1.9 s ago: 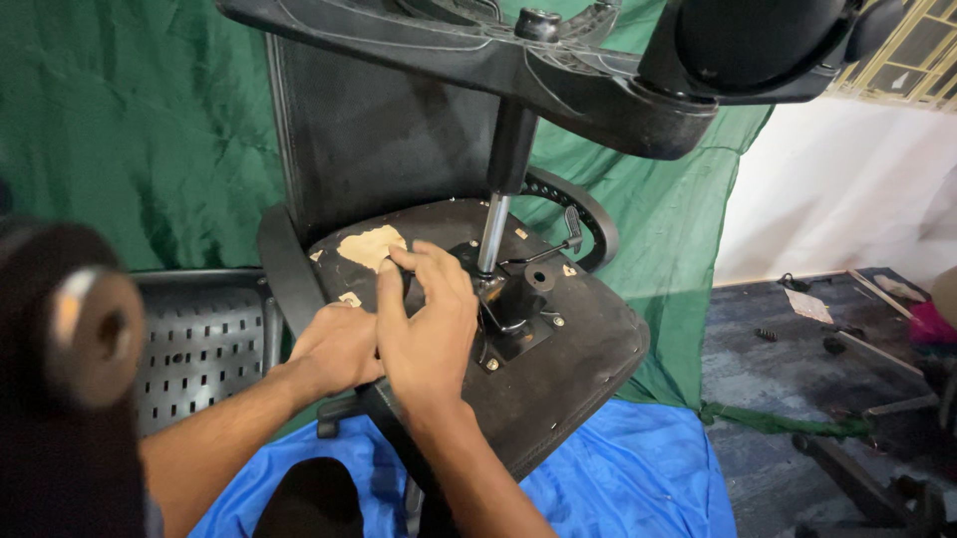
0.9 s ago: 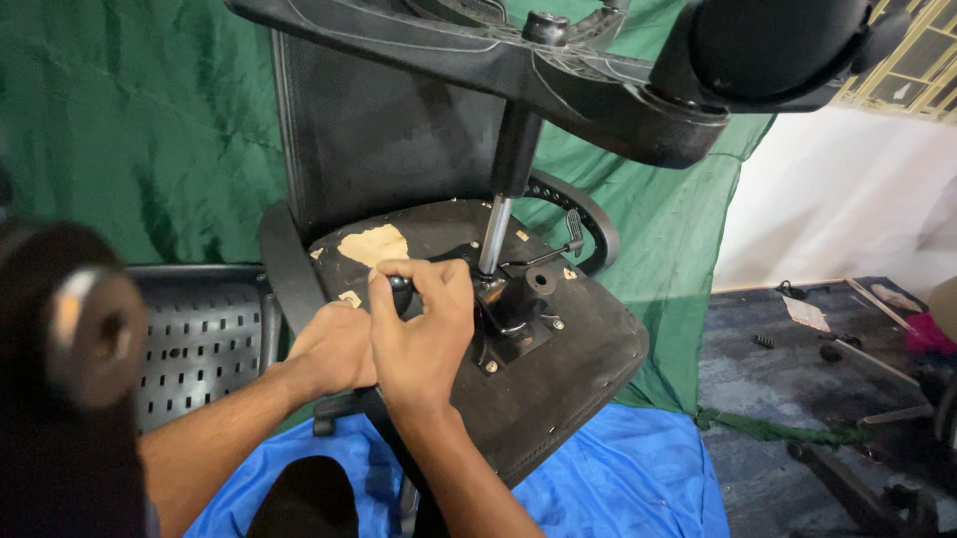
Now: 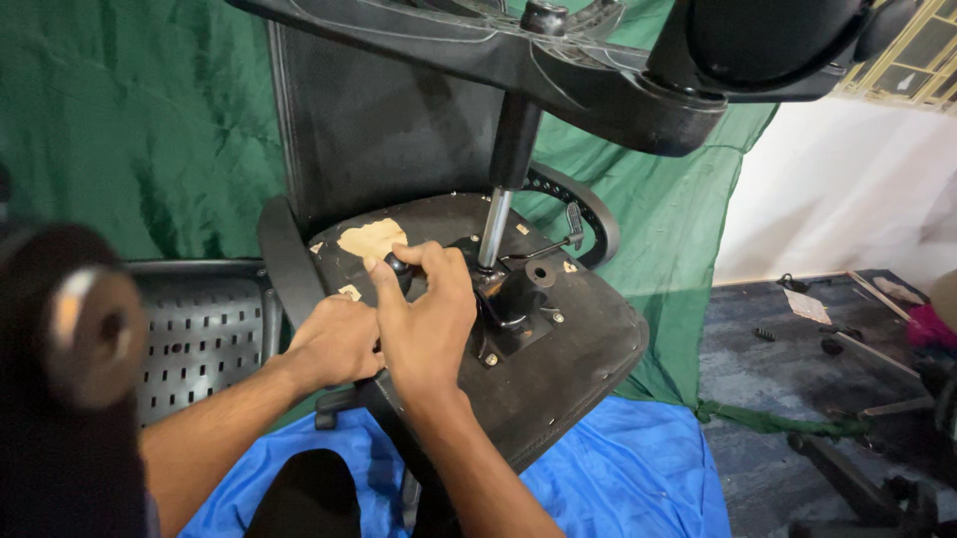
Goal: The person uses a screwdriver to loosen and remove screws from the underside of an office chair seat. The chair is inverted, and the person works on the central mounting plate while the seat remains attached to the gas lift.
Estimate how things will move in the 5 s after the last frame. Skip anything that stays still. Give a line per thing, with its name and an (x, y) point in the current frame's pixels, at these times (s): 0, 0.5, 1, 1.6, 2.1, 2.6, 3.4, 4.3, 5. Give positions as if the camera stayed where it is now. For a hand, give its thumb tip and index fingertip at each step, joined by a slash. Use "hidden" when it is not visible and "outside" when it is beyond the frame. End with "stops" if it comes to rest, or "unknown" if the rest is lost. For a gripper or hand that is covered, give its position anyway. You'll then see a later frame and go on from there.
right hand: (375, 264)/(397, 259) (386, 269)/(394, 240) (387, 259)/(395, 233) (391, 263)/(392, 244) (396, 251)/(400, 236) (379, 258)/(399, 250) (372, 258)/(399, 258) (385, 248)/(392, 239) (383, 260)/(390, 256)

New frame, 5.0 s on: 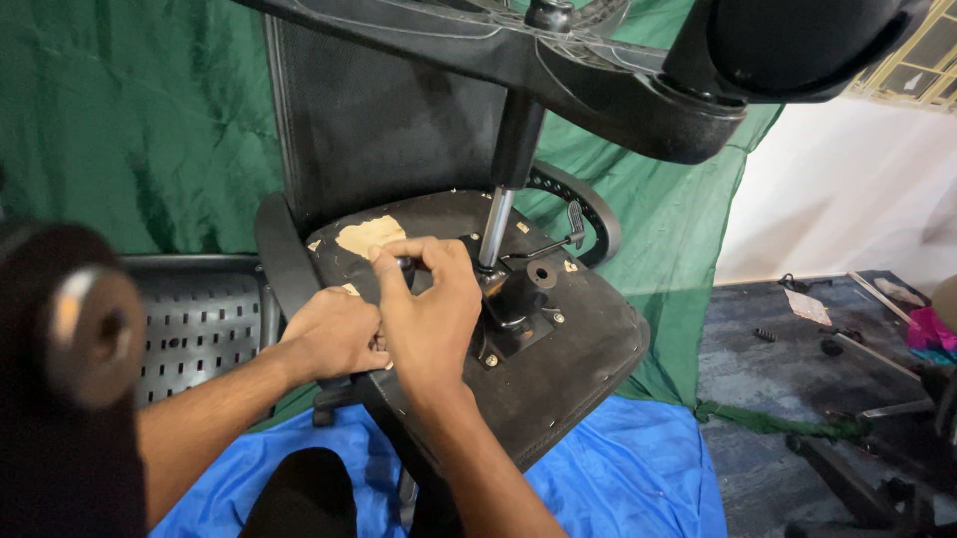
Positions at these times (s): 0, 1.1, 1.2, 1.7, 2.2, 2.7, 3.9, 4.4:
right hand: (383, 259)/(390, 255) (389, 253)/(392, 235) (387, 254)/(388, 239) (394, 249)/(384, 242) (390, 246)/(397, 236) (392, 253)/(396, 232) (376, 251)/(391, 248) (385, 255)/(390, 234)

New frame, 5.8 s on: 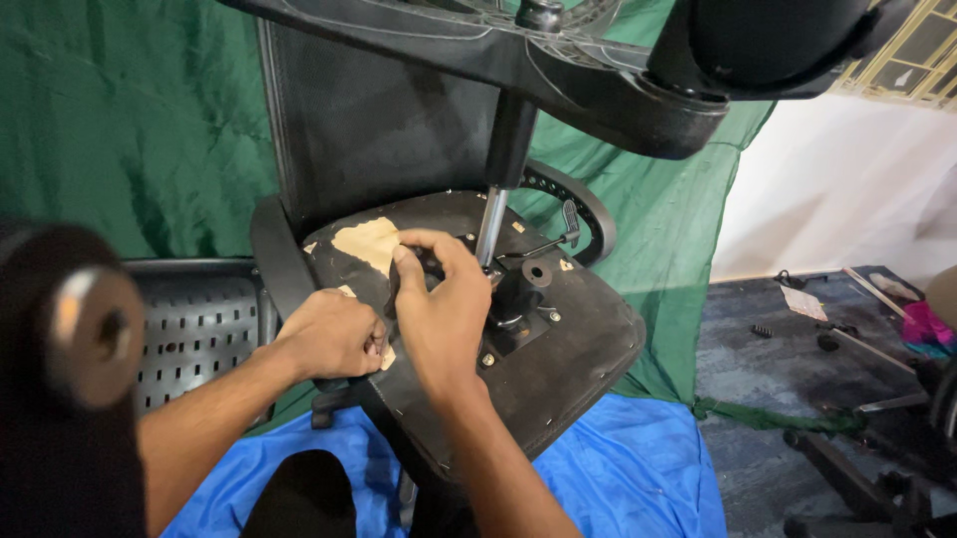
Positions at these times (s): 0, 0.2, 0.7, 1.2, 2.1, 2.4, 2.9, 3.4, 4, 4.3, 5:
right hand: (404, 255)/(405, 246) (400, 250)/(404, 237) (396, 252)/(397, 242) (401, 252)/(403, 239) (412, 265)/(405, 244) (372, 263)/(392, 243) (387, 258)/(405, 251) (390, 254)/(403, 242) (389, 257)/(401, 242) (392, 259)/(392, 238) (408, 264)/(411, 252)

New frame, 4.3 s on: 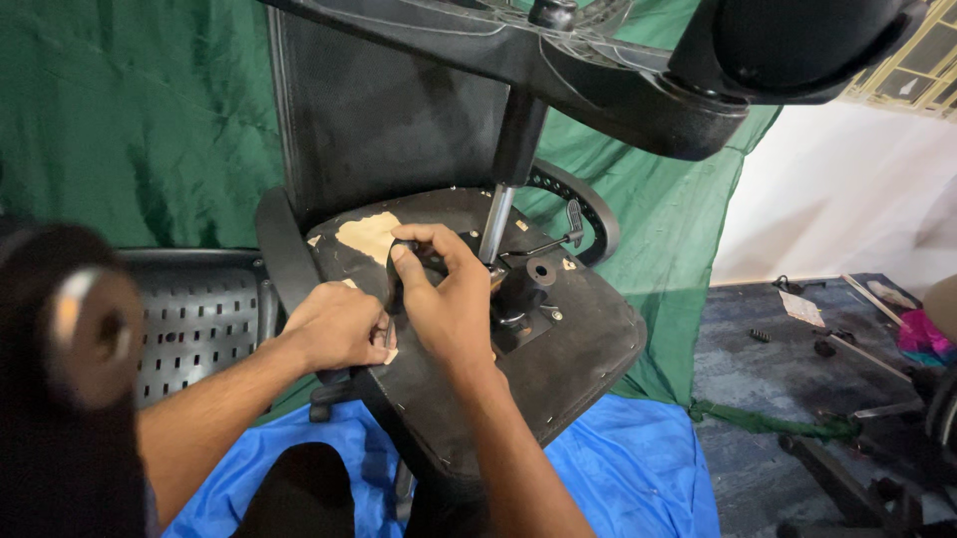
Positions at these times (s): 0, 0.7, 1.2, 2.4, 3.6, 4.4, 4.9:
black-handled screwdriver: (398, 279) (409, 285) (415, 281) (416, 281) (434, 276) stops
right hand: (397, 253)/(398, 233) (413, 258)/(416, 246) (414, 253)/(420, 238) (410, 249)/(424, 245) (426, 242)/(431, 239) (426, 250)/(433, 248) (424, 248)/(446, 236)

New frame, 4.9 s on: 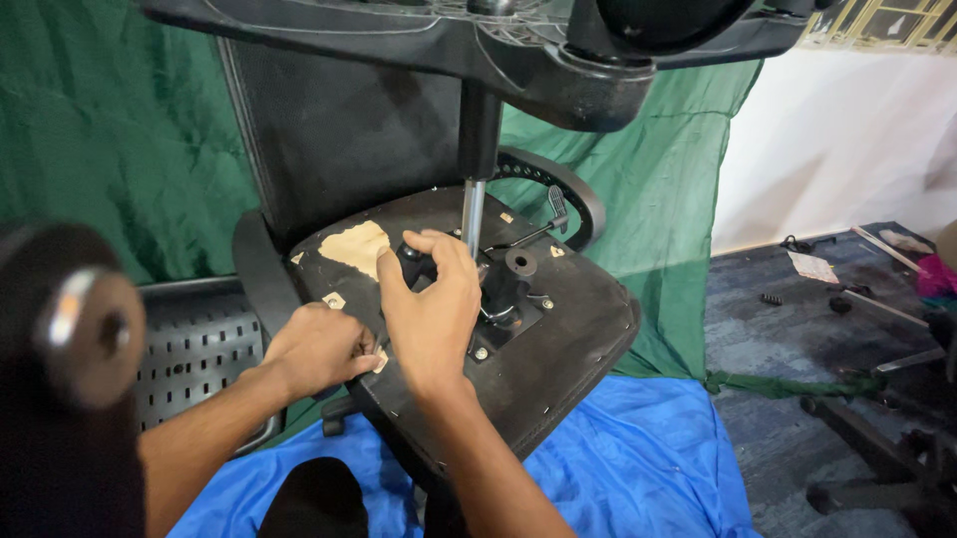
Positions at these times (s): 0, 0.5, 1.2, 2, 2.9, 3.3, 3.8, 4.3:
black-handled screwdriver: (405, 278) (398, 289) (400, 290) (384, 286) stops
right hand: (388, 253)/(410, 239) (399, 252)/(412, 234) (386, 267)/(399, 263) (373, 276)/(387, 256) (356, 274)/(366, 255) (362, 266)/(367, 246) (355, 274)/(374, 268) (356, 271)/(375, 257)

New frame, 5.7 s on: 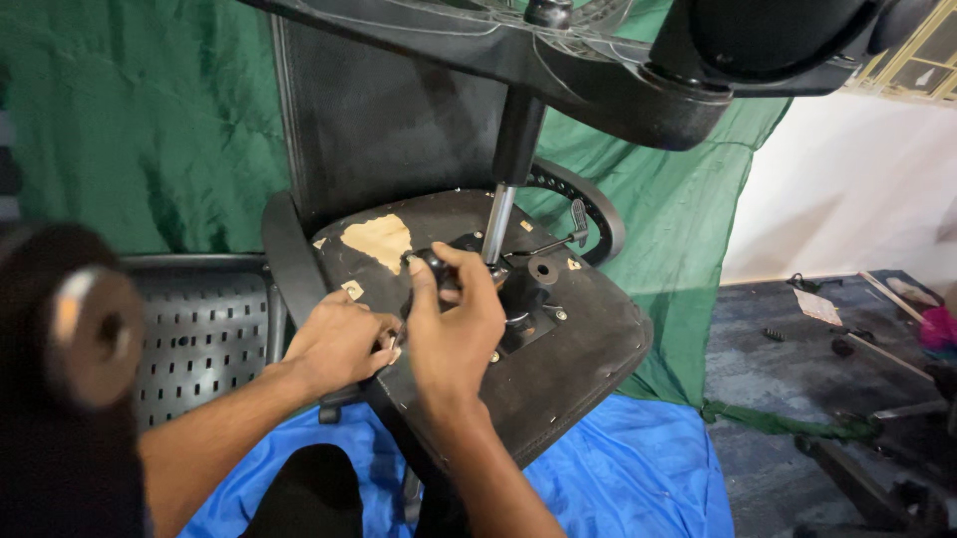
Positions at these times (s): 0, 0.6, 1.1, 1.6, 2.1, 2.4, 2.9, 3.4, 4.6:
black-handled screwdriver: (417, 285) (477, 284) (508, 283) (518, 281) (513, 284) (509, 286) (505, 288) (506, 283) (495, 280)
black office chair with armrests: (425, 202) (440, 202) (452, 200) stops
left hand: (394, 355)/(390, 339) (376, 348)/(389, 320) (374, 340)/(378, 329) (373, 337)/(373, 330) (375, 340)/(376, 335) (376, 342)/(378, 333) (372, 343)/(380, 330) (367, 341)/(372, 337) (373, 340)/(376, 338)
right hand: (416, 262)/(436, 245) (466, 257)/(484, 244) (508, 258)/(521, 241) (525, 259)/(531, 239) (514, 262)/(513, 241) (514, 264)/(511, 241) (506, 266)/(502, 245) (498, 251)/(501, 238) (488, 252)/(491, 242)

